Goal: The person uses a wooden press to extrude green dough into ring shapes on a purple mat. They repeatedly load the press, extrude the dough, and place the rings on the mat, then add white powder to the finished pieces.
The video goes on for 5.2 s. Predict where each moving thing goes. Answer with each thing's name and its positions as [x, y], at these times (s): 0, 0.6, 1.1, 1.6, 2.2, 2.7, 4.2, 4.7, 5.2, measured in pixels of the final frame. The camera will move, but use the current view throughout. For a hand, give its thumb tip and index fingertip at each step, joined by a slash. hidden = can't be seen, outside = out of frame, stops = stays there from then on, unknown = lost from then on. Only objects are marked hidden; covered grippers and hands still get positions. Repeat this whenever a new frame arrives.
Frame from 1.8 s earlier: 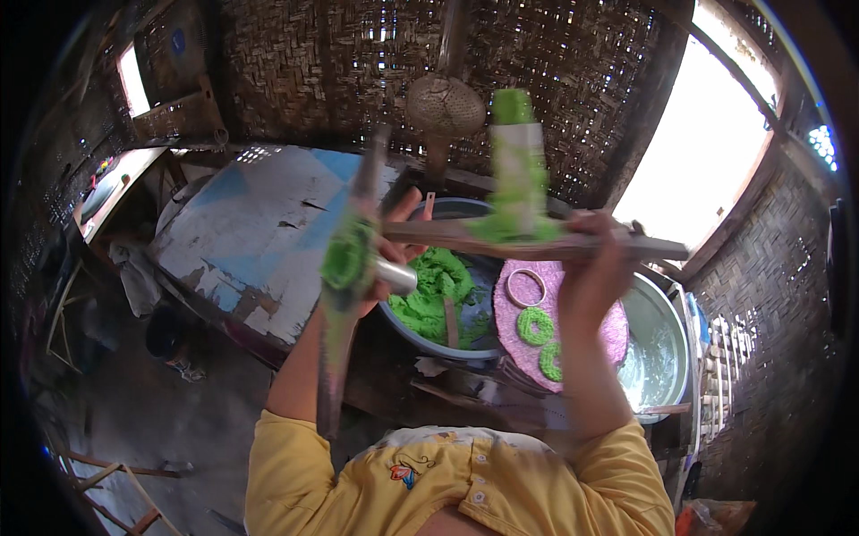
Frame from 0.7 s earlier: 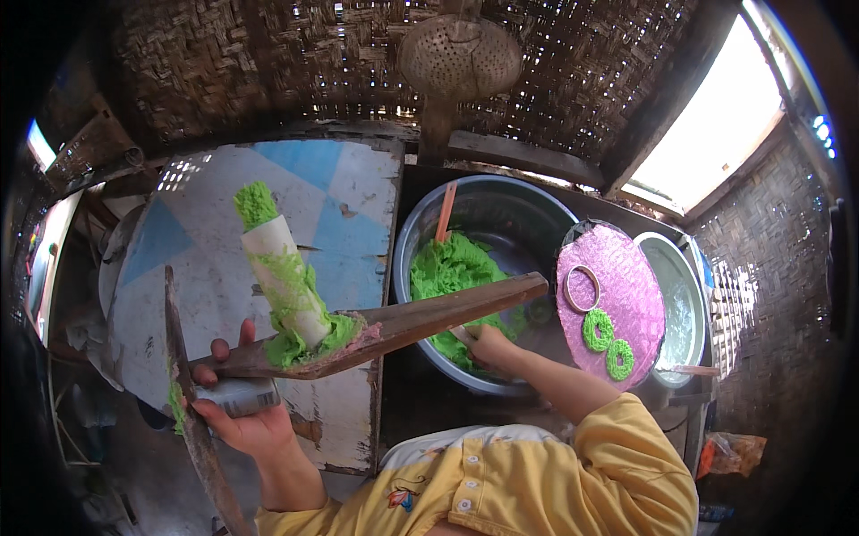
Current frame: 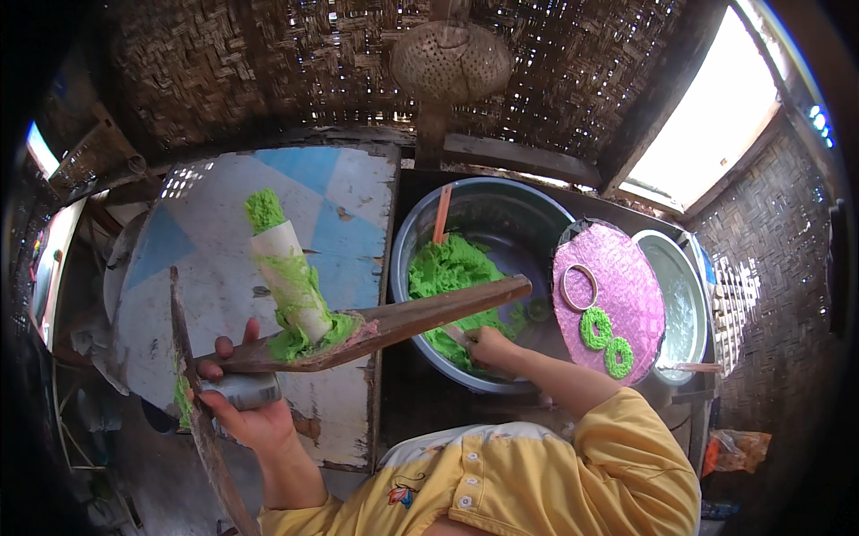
wooden press handle with metal barrel: [193, 393] [191, 408] [486, 391] [474, 352] [506, 353] [470, 354] [281, 442] [519, 446] [544, 364]
wooden press plunger: [319, 340] [337, 386] hidden hidden hidden [521, 380] [457, 418] [657, 370] [673, 378]
wooden spatula: [455, 334] [534, 323] [626, 355] [622, 401] [610, 379] [581, 301] [513, 320] hidden hidden
left hand: [197, 401]/[214, 375] [233, 405]/[226, 380] [488, 406]/[493, 364] [480, 371]/[459, 327] [512, 369]/[491, 333] [497, 359]/[462, 309] [351, 426]/[323, 401] [544, 447]/[545, 373] [553, 381]/[551, 348]
right hand: [463, 341]/[465, 348] [560, 348]/[544, 344] [655, 355]/[633, 325] [660, 378]/[655, 369] [632, 373]/[621, 372] [618, 327]/[612, 311] [536, 338]/[524, 313] [696, 379]/[631, 346] [642, 415]/[698, 368]

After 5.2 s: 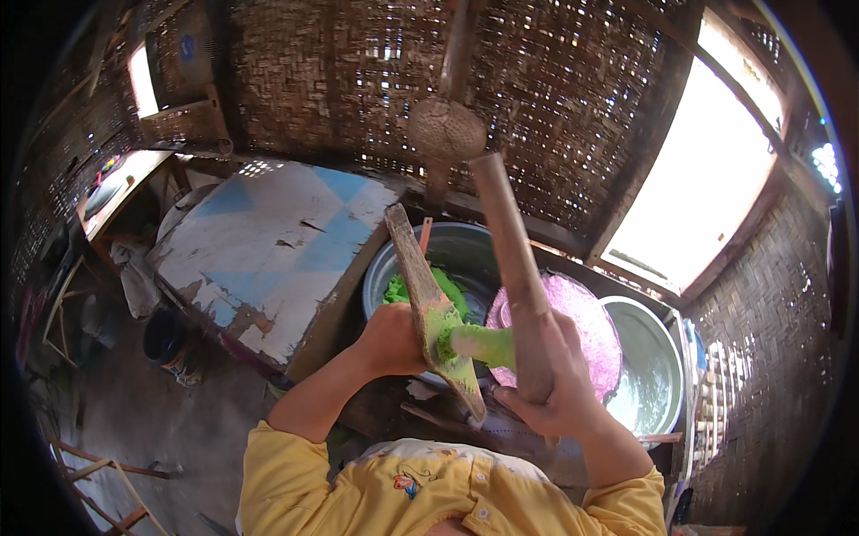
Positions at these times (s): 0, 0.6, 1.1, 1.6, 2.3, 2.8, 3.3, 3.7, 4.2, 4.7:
wooden press handle with metal barrel: [439, 332] [509, 327] [573, 323] [551, 302] [547, 294] [527, 267] [482, 296] [445, 318] [470, 338] [540, 352]
wooden press plunger: [528, 342] [560, 327] [626, 299] [583, 293] [570, 288] [553, 274] [468, 269] [420, 270] [447, 283] [529, 320]
white ring mold: [518, 318] [518, 318] [518, 318] [518, 318] [518, 318] [518, 318] [511, 326] [517, 317] [572, 388] [578, 382]
left hand: [446, 353]/[446, 320] [519, 347]/[527, 314] [559, 220]/[594, 154] [501, 209]/[522, 214] [496, 205]/[510, 216] [484, 192]/[519, 196] [479, 283]/[479, 255] [433, 265]/[439, 255] [463, 278]/[472, 270] [538, 338]/[533, 313]
right hand: [509, 393]/[537, 318] [545, 375]/[564, 308] [653, 350]/[566, 376] [610, 329]/[573, 338] [592, 329]/[586, 335] [571, 315]/[559, 305] [539, 319]/[544, 325] [543, 320]/[545, 323] [595, 384]/[598, 385] [600, 382]/[597, 376]

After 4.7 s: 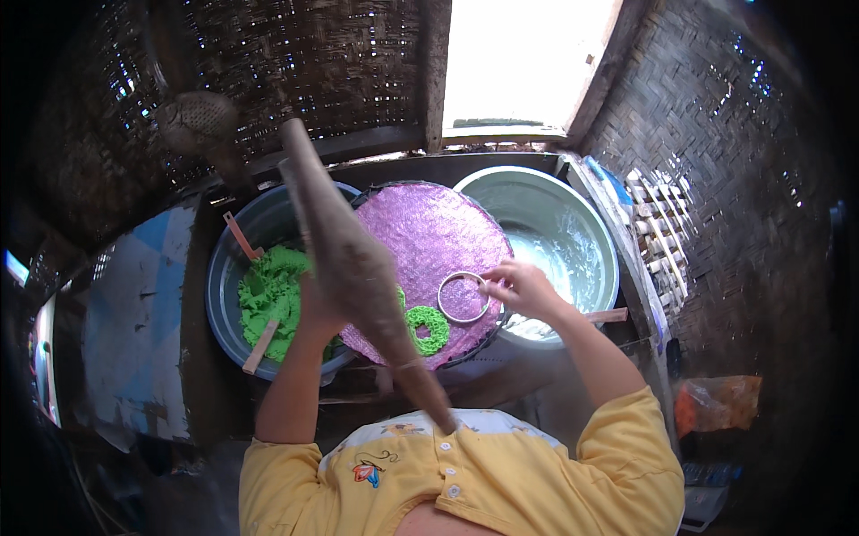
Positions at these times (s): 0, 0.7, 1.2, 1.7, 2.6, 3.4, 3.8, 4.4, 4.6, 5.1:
wooden press handle with metal barrel: [378, 303] [495, 265] [453, 261] hidden hidden [328, 344] [312, 360] [316, 352] [321, 355] [319, 366]
wooden press plunger: [354, 268] [514, 238] [479, 248] [484, 269] [321, 285] [264, 327] [248, 342] [254, 336] [261, 340] [256, 350]
white ring mold: [464, 297] [461, 298] [461, 298] [461, 298] [464, 302] [449, 283] [458, 290] [458, 279] [423, 268] [427, 274]
left hand: [374, 283]/[358, 256] [372, 156]/[419, 135] [347, 173]/[382, 154] [360, 195]/[396, 187] [347, 290]/[328, 259] [296, 313]/[278, 297] [292, 328]/[267, 311] [298, 324]/[278, 310] [273, 328]/[268, 303] [272, 342]/[269, 328]
right hand: [486, 291]/[484, 280] [559, 257]/[544, 288] [526, 266]/[530, 297] [538, 288]/[543, 312] [485, 277]/[492, 276] [470, 259]/[475, 260] [476, 266]/[482, 266] [478, 261]/[483, 261] [445, 252]/[452, 251] [447, 257]/[454, 254]

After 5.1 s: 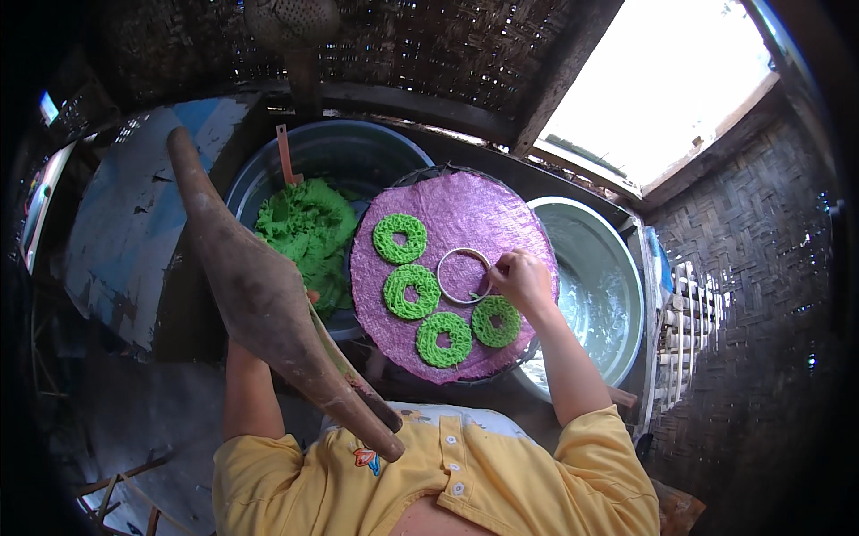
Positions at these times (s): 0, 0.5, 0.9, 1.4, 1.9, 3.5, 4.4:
wooden press handle with metal barrel: [323, 335] [432, 261] [439, 341] [119, 264] [90, 244] [146, 265] [212, 263]
wooden press plunger: [259, 292] [458, 250] [493, 406] [236, 192] [160, 189] [177, 313] [242, 336]
wooden spatula: [263, 282] [263, 282] [263, 282] [263, 282] [323, 260] [300, 267] [221, 293]
left hand: [281, 290]/[283, 272] [432, 293]/[416, 264] [382, 357]/[387, 333] [134, 280]/[141, 233] [89, 226]/[100, 214] [145, 290]/[147, 241] [229, 291]/[224, 243]
right hand: [494, 270]/[501, 269] [444, 249]/[469, 171] [450, 405]/[484, 339] [323, 177]/[379, 133] [312, 272]/[322, 251] [308, 325]/[312, 309] [254, 338]/[266, 286]

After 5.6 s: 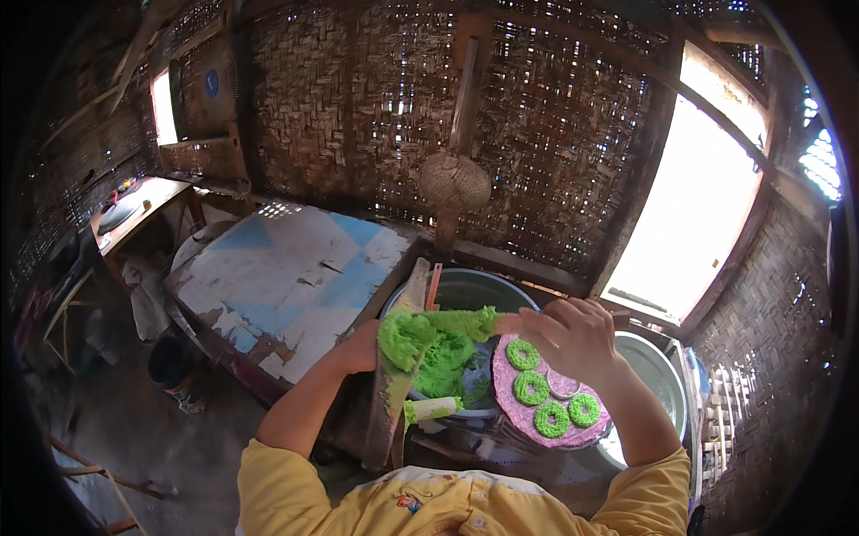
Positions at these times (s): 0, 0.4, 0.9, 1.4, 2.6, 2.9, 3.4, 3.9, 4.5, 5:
wooden press handle with metal barrel: [399, 348] [405, 349] [417, 360] [433, 335] [391, 329] [295, 290] [406, 346] [466, 371] [524, 377] [632, 387]
wooden press plunger: [413, 413] [426, 399] [426, 420] [456, 383] [414, 386] [373, 368] [511, 360] [537, 384] [566, 370] [680, 355]
wooden spatula: [497, 323] [507, 338] [488, 361] [443, 313] [441, 352] [459, 356] hidden hidden [424, 372] [424, 372]
left hand: [409, 359]/[414, 332] [411, 361]/[411, 331] [413, 376]/[417, 349] [427, 342]/[426, 310] [396, 326]/[395, 297] [324, 311]/[325, 293] [430, 354]/[442, 313] [473, 395]/[475, 370] [532, 401]/[537, 373] [633, 289]/[655, 228]
right hand: [526, 334]/[528, 317] [533, 347]/[535, 338] [469, 368]/[466, 353] [473, 345]/[474, 333] [461, 362]/[463, 350] [465, 358]/[467, 362] [544, 365]/[496, 336] [517, 432]/[546, 362] [573, 433]/[561, 390] [694, 417]/[622, 437]

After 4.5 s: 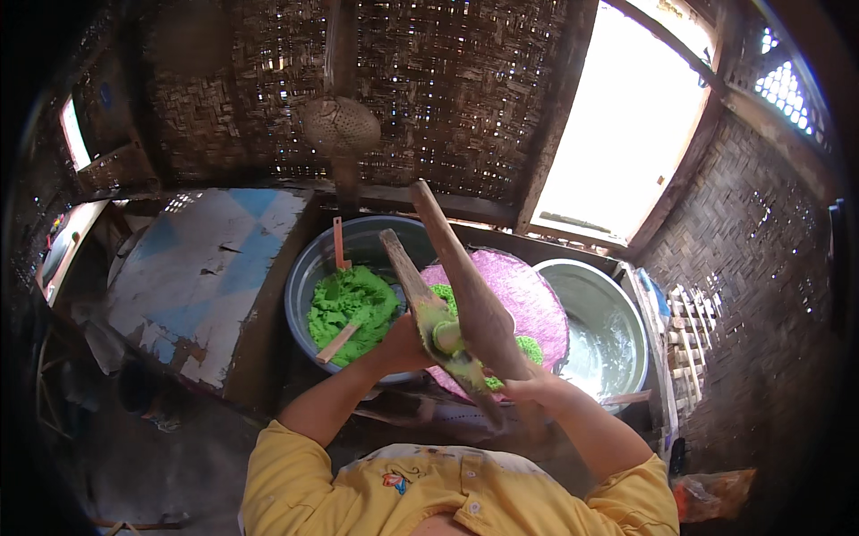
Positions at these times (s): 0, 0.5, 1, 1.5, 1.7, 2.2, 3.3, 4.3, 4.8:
wooden press handle with metal barrel: [440, 332] [564, 340] [528, 306] [506, 290] [519, 294] [500, 291] [374, 317] [401, 361] [487, 260]
wooden press plunger: [483, 322] [624, 298] [560, 283] [530, 275] [541, 278] [522, 276] [332, 277] [355, 291] [519, 247]
white ring mold: [494, 324] [494, 324] [494, 324] [494, 324] [494, 324] [494, 324] [493, 334] [476, 299] [474, 286]
left hand: [454, 358]/[455, 325] [546, 219]/[573, 141] [472, 205]/[495, 206] [443, 194]/[462, 198] [457, 202]/[474, 208] [430, 191]/[471, 188] [396, 242]/[387, 222] [397, 305]/[387, 282] [466, 232]/[477, 206]
right hand: [499, 399]/[486, 342] [652, 365]/[566, 393] [603, 320]/[559, 330] [571, 319]/[549, 326] [579, 319]/[563, 327] [555, 326]/[537, 325] [517, 322]/[520, 323] [500, 286]/[505, 288] [545, 289]/[499, 308]

